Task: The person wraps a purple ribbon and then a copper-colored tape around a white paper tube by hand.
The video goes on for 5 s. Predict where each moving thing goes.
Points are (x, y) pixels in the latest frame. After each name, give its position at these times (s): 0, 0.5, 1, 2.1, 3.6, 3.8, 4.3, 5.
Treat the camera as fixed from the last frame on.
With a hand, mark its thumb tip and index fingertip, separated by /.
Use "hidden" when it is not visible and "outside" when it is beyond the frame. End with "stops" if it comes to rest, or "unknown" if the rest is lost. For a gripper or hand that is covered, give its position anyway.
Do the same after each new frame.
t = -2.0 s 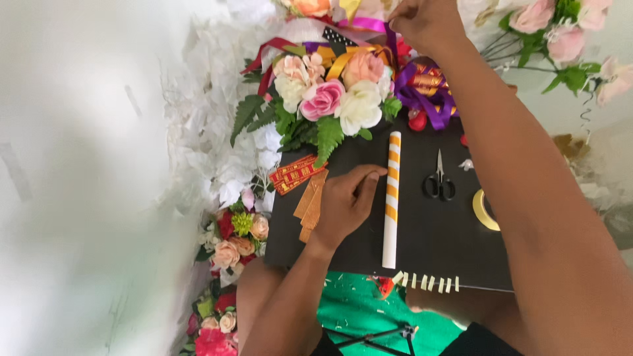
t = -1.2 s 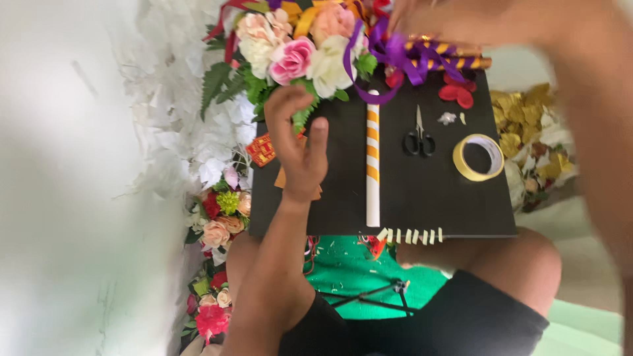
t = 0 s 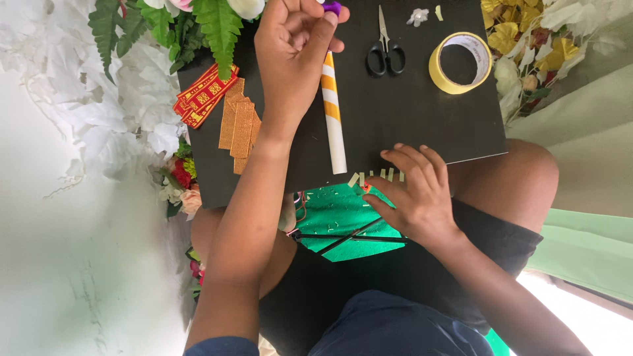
white paper tube with orange spiral stripe: (330, 97) (330, 97) (330, 97) (330, 97) (330, 97) (330, 97) (322, 85) (329, 47)
purple satin ribbon: (331, 12) (323, 27) outside (301, 39) (310, 9) (386, 28) (498, 74) (424, 99)
small strip of pale yellow tape: (353, 180) (351, 182) (406, 89) (392, 70) (384, 54) outside outside outside
left hand: (331, 13)/(319, 17) (324, 16)/(315, 17) (335, 21)/(323, 18) (385, 74)/(384, 69) (385, 55)/(383, 54) (359, 22)/outside (335, 75)/(312, 76) (329, 2)/(346, 2)
right hand: (362, 191)/(370, 182) (353, 175)/(355, 183) (411, 92)/(415, 91) (401, 60)/(398, 55) (368, 72)/(376, 44) (455, 30)/outside outside (403, 6)/outside

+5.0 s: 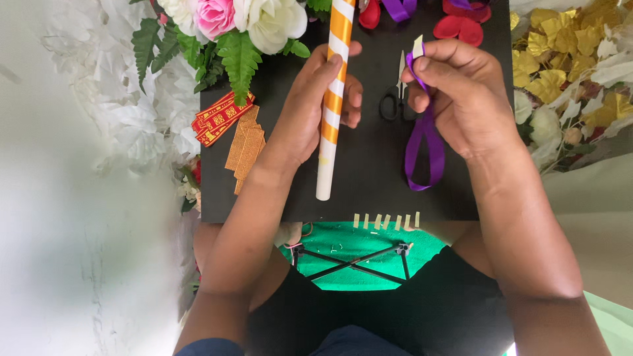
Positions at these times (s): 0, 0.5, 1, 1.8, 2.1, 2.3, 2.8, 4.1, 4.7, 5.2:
white paper tube with orange spiral stripe: (333, 97) (351, 113) (338, 126) (349, 122) (369, 127) (371, 122) (359, 119) (352, 132) (360, 135) (358, 137)
purple satin ribbon: (425, 158) (428, 165) (425, 164) (416, 169) (418, 171) (416, 170) (406, 169) (403, 168) stops
small strip of pale yellow tape: (418, 45) (402, 79) (411, 101) (408, 91) (401, 81) (399, 81) (391, 80) (379, 91) (382, 88) (384, 105)
left hand: (339, 57)/(361, 53) (366, 94)/(371, 39) (354, 78)/(381, 52) (354, 84)/(388, 35) (379, 98)/(401, 20) (390, 102)/(406, 27) (399, 95)/(405, 42) (345, 74)/(399, 56) (379, 87)/(404, 61) (372, 88)/(401, 70)
right hand: (416, 65)/(419, 54) (408, 91)/(420, 77) (416, 101)/(430, 92) (418, 97)/(423, 86) (409, 89)/(429, 82) (409, 88)/(426, 87) (406, 90)/(424, 86) (390, 103)/(408, 99) (393, 102)/(410, 96) (393, 113)/(412, 103)

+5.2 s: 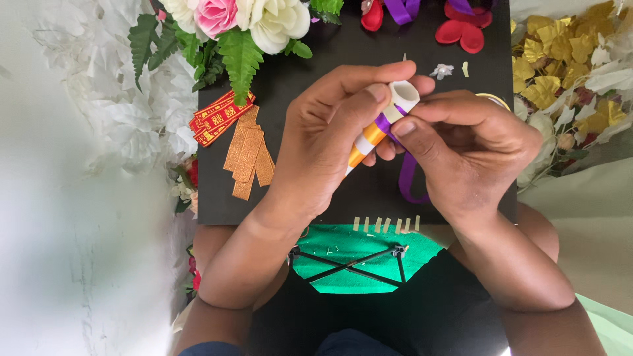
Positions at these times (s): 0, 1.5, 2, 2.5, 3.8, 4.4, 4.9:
white paper tube with orange spiral stripe: (366, 141) (367, 150) (368, 146) (370, 143) (390, 104) stops
purple satin ribbon: (407, 173) (404, 175) (407, 175) (405, 175) (420, 153) stops
left hand: (382, 92)/(411, 74) (397, 107)/(412, 76) (387, 91)/(418, 67) (389, 93)/(416, 65) (408, 107)/(394, 38) (414, 114)/(401, 56) (412, 111)/(406, 61)
right hand: (399, 118)/(419, 108) (401, 121)/(418, 114) (408, 117)/(423, 108) (405, 109)/(425, 99) (418, 82)/(432, 75) (420, 74)/(427, 83) (418, 76)/(429, 76)

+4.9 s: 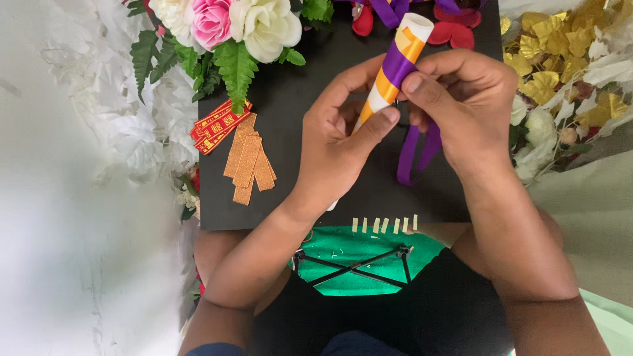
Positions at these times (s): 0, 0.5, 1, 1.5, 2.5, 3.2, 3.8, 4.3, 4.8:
white paper tube with orange spiral stripe: (375, 105) (377, 99) (378, 97) (380, 99) (383, 96) (389, 96) (388, 98) (390, 93) (385, 92)
purple satin ribbon: (408, 150) (411, 147) (410, 144) (411, 141) (413, 136) (412, 134) (402, 78) (402, 73) (397, 72)
small strip of pale yellow tape: hidden hidden hidden hidden (433, 26) (425, 28) (416, 20) (413, 10) hidden

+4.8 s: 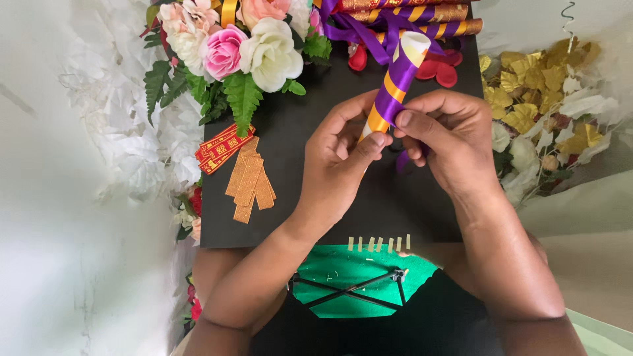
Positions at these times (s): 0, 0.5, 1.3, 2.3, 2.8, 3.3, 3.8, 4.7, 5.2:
white paper tube with orange spiral stripe: (378, 122) (380, 123) (379, 125) (380, 120) (381, 116) (383, 115) (383, 116) (383, 111) (385, 109)
small strip of pale yellow tape: hidden hidden hidden hidden (417, 35) (418, 32) (414, 30) (404, 17) (398, 14)
left hand: (385, 134)/(381, 99) (387, 140)/(385, 102) (390, 143)/(385, 99) (387, 136)/(382, 96) (388, 140)/(386, 106) (392, 145)/(385, 110) (390, 143)/(387, 105) stops
right hand: (400, 115)/(403, 118) (399, 119)/(402, 121) (393, 115)/(400, 121) (388, 117)/(400, 119) (390, 119)/(402, 121) stops

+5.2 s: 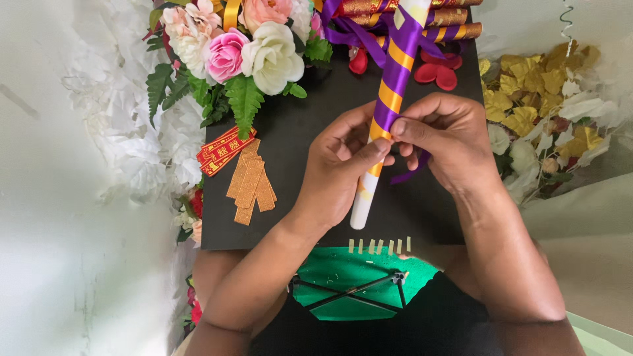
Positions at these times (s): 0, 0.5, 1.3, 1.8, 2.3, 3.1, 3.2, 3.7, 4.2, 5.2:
white paper tube with orange spiral stripe: (386, 113) (384, 112) (385, 113) (379, 109) (377, 106) (384, 106) (383, 108) (387, 104) (386, 101) (381, 99)
left hand: (389, 144)/(388, 105) (385, 143)/(383, 106) (384, 143)/(386, 104) (376, 132)/(379, 106) (380, 136)/(374, 101) (389, 150)/(380, 96) (387, 150)/(379, 96) (382, 147)/(377, 100) (383, 147)/(377, 102) (382, 138)/(377, 100)
right hand: (394, 125)/(401, 125) (394, 123)/(399, 121) (396, 125)/(398, 123) (384, 128)/(388, 126) (392, 125)/(392, 124) (392, 124)/(398, 121) (391, 124)/(396, 121) (390, 128)/(399, 125) (390, 128)/(397, 125) (394, 128)/(400, 120)

